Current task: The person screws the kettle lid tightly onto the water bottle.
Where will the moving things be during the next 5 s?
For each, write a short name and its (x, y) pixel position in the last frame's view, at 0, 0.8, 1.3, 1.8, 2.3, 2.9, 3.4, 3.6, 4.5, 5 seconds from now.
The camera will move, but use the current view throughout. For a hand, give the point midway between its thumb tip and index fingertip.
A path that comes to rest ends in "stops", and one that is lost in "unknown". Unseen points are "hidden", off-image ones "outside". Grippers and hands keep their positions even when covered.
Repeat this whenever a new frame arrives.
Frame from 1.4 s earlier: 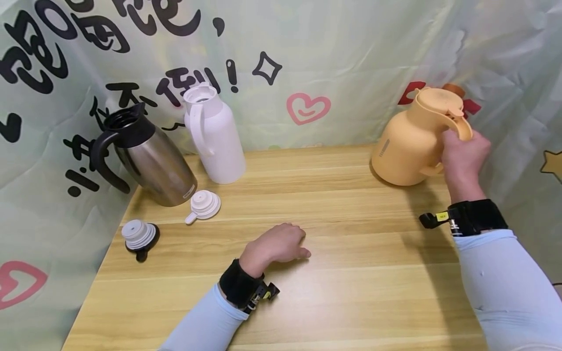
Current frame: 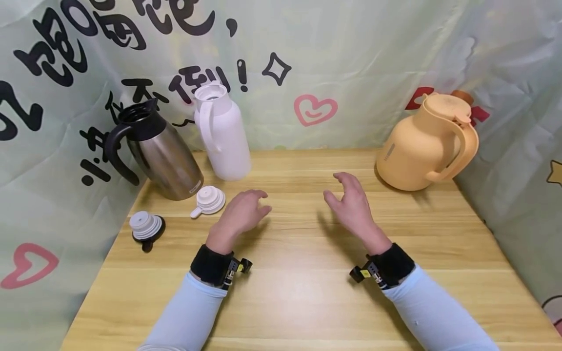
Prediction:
white thermos jug: (224, 134) (224, 134) (227, 136) (238, 144) (257, 157) (273, 165) (284, 166) (289, 166) stops
left hand: (273, 202) (209, 131) (226, 128) (237, 140) (263, 159) (268, 169) (271, 168) (273, 168) (276, 165) (278, 164)
right hand: (336, 182) (330, 191) (330, 191) (331, 193) (331, 192) (332, 191) stops

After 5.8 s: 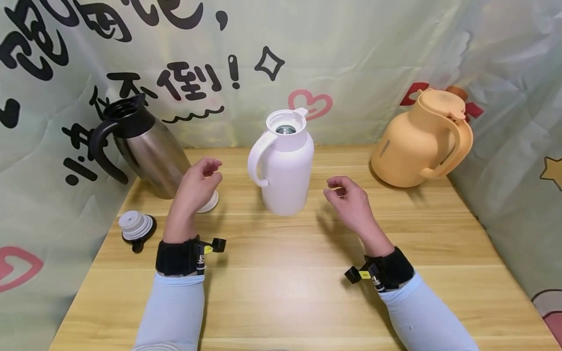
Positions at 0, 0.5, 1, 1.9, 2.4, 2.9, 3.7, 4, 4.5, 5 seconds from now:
white screw lid: (209, 201) (209, 197) (218, 200) (278, 218) (292, 210) (303, 201) (319, 181) (333, 149) (302, 101) (282, 111)
left hand: (224, 168) (213, 187) (221, 197) (289, 220) (303, 211) (313, 204) (288, 185) (257, 161) (276, 155) (296, 170)
right hand: (331, 186) (334, 187) (332, 188) (326, 192) (317, 194) (318, 193) (328, 174) (342, 143) (311, 95) (289, 112)

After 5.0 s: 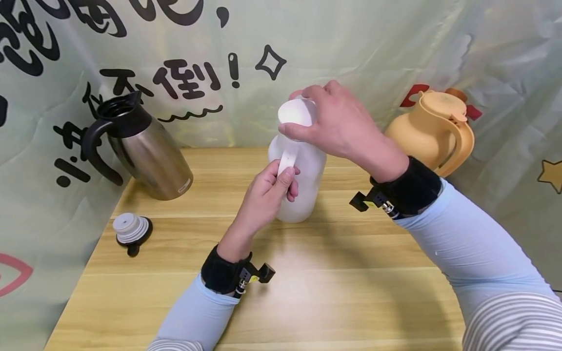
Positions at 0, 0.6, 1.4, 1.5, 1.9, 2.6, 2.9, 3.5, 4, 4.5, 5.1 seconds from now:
right hand: (294, 113) (299, 113) (305, 110) (308, 107) (301, 115) (299, 120) (302, 119) (302, 110) (297, 120) (294, 121) (296, 112)

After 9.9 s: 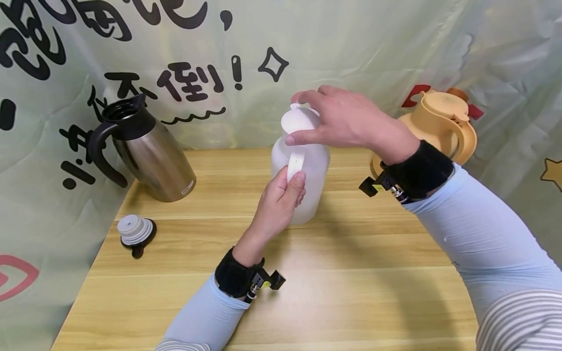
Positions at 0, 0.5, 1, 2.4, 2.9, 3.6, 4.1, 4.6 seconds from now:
right hand: (296, 121) (297, 104) (288, 124) (299, 115) (302, 126) stops

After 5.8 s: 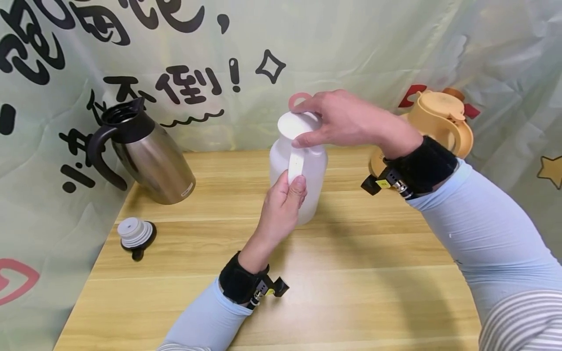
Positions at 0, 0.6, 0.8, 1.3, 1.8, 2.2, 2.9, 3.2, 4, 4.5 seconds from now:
left hand: (308, 183) (314, 181) (316, 181) (319, 180) (320, 179) (319, 179) (320, 181) (321, 186) (310, 200) (304, 204)
right hand: (299, 128) (298, 128) (298, 128) (297, 125) (297, 126) (299, 131) (299, 131) (301, 125) (318, 167) (301, 190)

